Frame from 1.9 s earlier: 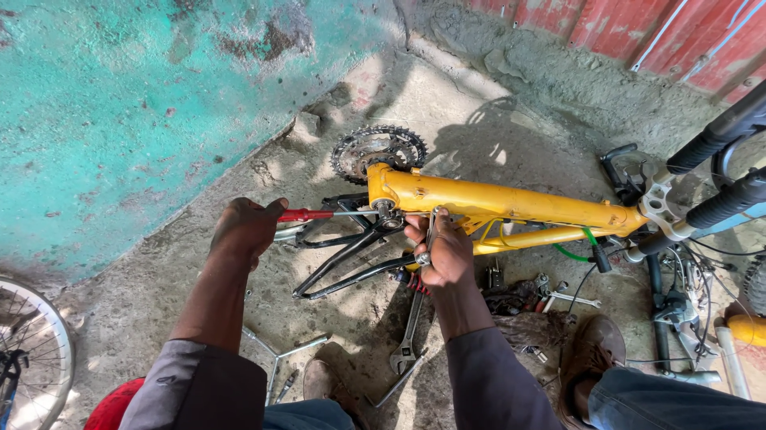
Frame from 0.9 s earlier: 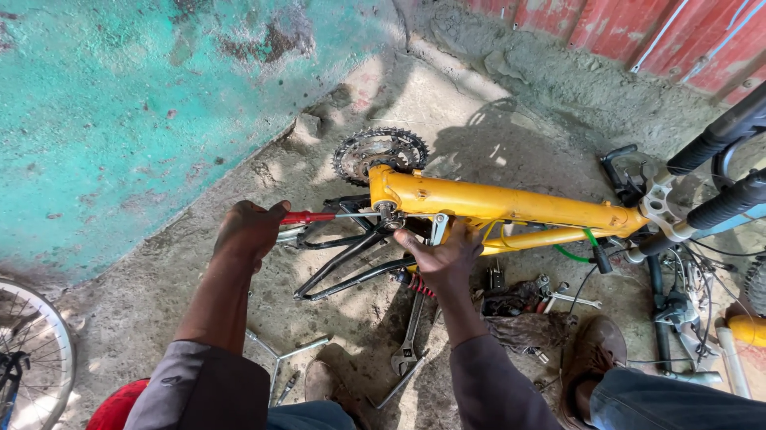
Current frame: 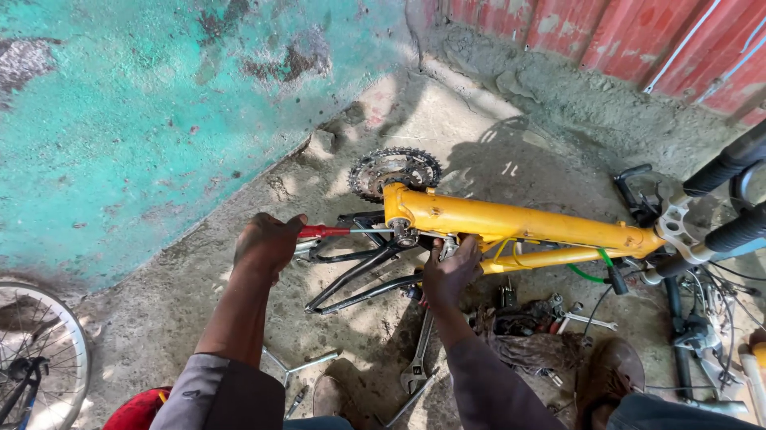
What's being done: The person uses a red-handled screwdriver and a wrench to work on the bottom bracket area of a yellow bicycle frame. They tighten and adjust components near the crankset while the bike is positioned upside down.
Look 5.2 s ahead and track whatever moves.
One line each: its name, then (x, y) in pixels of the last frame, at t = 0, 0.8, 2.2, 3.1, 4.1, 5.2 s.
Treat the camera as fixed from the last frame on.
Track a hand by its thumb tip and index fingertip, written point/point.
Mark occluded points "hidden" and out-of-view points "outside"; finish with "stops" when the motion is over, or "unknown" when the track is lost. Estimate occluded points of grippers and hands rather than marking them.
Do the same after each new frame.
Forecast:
silver wrench with hex bit: (448, 247) (450, 251) (443, 278) (456, 262) (452, 253) (442, 256)
right hand: (438, 246)/(462, 243) (432, 254)/(461, 243) (433, 275)/(437, 268) (459, 243)/(449, 243) (464, 224)/(439, 233) (435, 249)/(420, 247)

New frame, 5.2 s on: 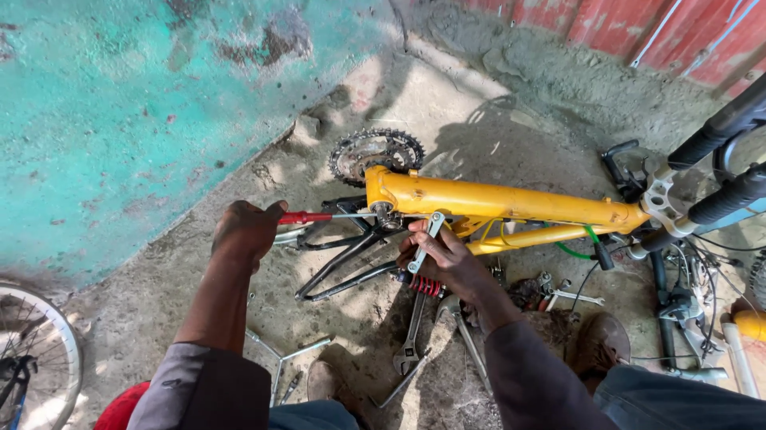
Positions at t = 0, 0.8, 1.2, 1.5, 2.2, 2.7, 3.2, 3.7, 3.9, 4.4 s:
silver wrench with hex bit: (426, 241) (422, 244) (426, 233) (431, 233) (433, 271) (423, 271) (410, 311) (405, 311) (406, 307) (432, 252)
right hand: (418, 235)/(404, 233) (412, 237)/(434, 225) (410, 230)/(442, 219) (428, 222)/(444, 218) (444, 243)/(427, 244) (441, 240)/(426, 241) (419, 274)/(410, 281) (412, 285)/(405, 288) (414, 279)/(406, 275) (448, 233)/(438, 236)

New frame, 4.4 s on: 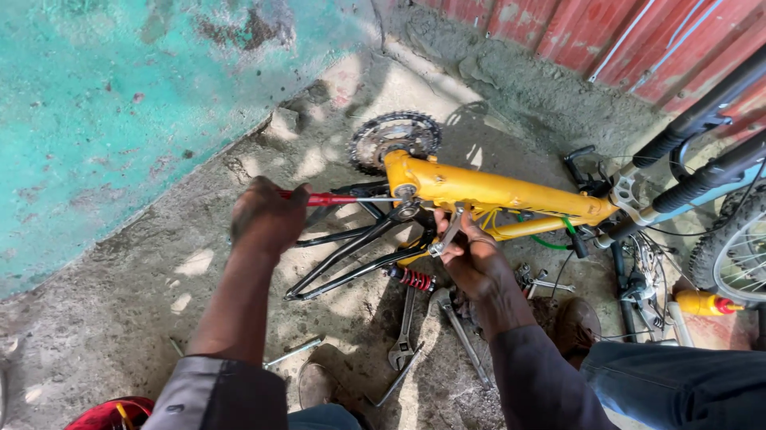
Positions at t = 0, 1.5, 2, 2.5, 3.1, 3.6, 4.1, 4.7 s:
silver wrench with hex bit: (449, 232) (449, 226) (451, 221) (450, 226) (439, 231) (438, 224) (451, 235) (531, 252)
left hand: (311, 190)/(281, 202) (315, 186)/(287, 200) (314, 187)/(286, 201) (315, 186)/(285, 202) (321, 185)/(289, 201) (326, 188)/(289, 204) (316, 187)/(287, 203) (350, 200)/(338, 199)
right hand: (464, 213)/(454, 216) (463, 200)/(447, 208) (460, 197)/(441, 208) (468, 198)/(431, 206) (425, 224)/(421, 223) (423, 229)/(429, 227) (469, 208)/(437, 216) (500, 226)/(502, 260)

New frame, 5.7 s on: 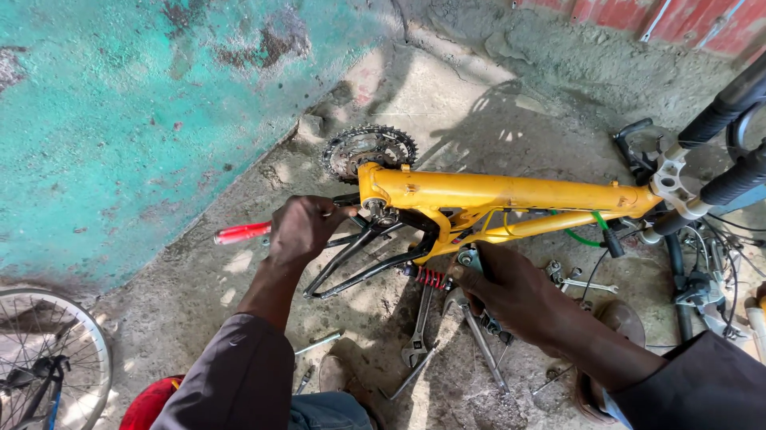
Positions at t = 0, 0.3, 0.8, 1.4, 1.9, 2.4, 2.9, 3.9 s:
red-handled screwdriver: (278, 226) (291, 233) (291, 241) (291, 233) (300, 224) (302, 227) (305, 229) (317, 226)
silver wrench with hex bit: (474, 268) (469, 267) (460, 270) (455, 274) (456, 275) (455, 278) (453, 284) (444, 283)
left hand: (354, 211)/(336, 230) (367, 216)/(349, 234) (370, 213)/(345, 235) (373, 214)/(346, 227) (368, 213)/(350, 222) (367, 214)/(357, 227) (367, 216)/(362, 227) (339, 248)/(337, 219)
right hand: (449, 268)/(467, 299) (447, 268)/(464, 296) (445, 279)/(462, 303) (441, 283)/(458, 298) (442, 283)/(446, 288) (442, 289)/(456, 301) (437, 295)/(458, 309) (428, 296)/(448, 308)

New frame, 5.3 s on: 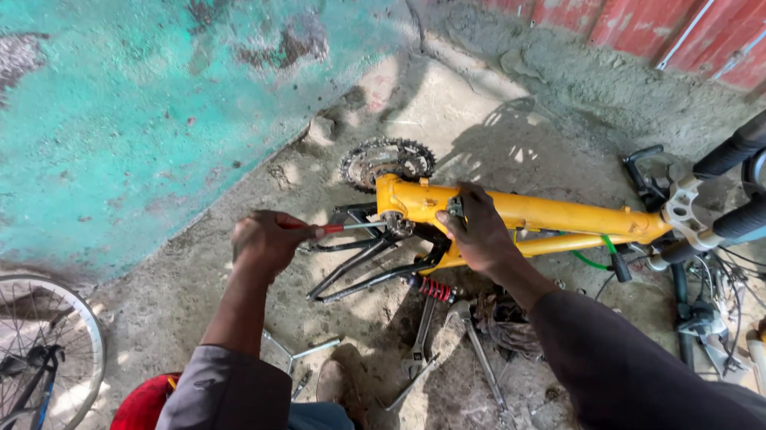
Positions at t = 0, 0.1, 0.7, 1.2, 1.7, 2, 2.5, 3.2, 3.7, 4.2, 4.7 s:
silver wrench with hex bit: (458, 210) (454, 207) (446, 265) (437, 253) (440, 252) (440, 253) (427, 252) (428, 250) (447, 260) (437, 258) (440, 255)
right hand: (439, 205)/(456, 187) (437, 204)/(452, 189) (457, 229)/(427, 242) (456, 223)/(423, 228) (460, 223)/(426, 228) (460, 223)/(425, 227) (401, 238)/(403, 252) (409, 235)/(414, 229) (471, 236)/(441, 238) (460, 230)/(429, 233) (456, 224)/(429, 233)

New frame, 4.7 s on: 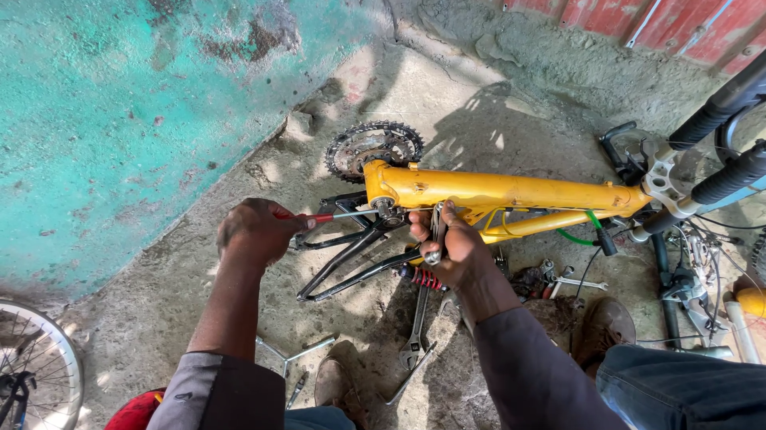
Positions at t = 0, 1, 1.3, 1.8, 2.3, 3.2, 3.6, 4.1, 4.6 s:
red-handled screwdriver: (315, 219) (316, 217) (315, 217) (314, 218) (316, 216) (314, 217) (314, 216) (314, 216) (296, 217)
silver wrench with hex bit: (436, 235) (430, 242) (432, 238) (436, 230) (432, 231) (422, 235) (434, 221) (415, 226) (457, 206)
left hand: (309, 220)/(296, 229) (308, 218)/(297, 226) (308, 216)/(294, 223) (306, 217)/(296, 224) (303, 216)/(292, 222) (302, 218)/(293, 221) (305, 218)/(293, 222) (305, 221)/(293, 225) (366, 215)/(340, 223)
right hand: (449, 202)/(422, 213) (442, 214)/(410, 221) (450, 205)/(413, 215) (447, 199)/(409, 211) (447, 205)/(403, 215) (448, 207)/(404, 212) (434, 208)/(403, 218) (402, 219)/(395, 234) (432, 204)/(441, 230)

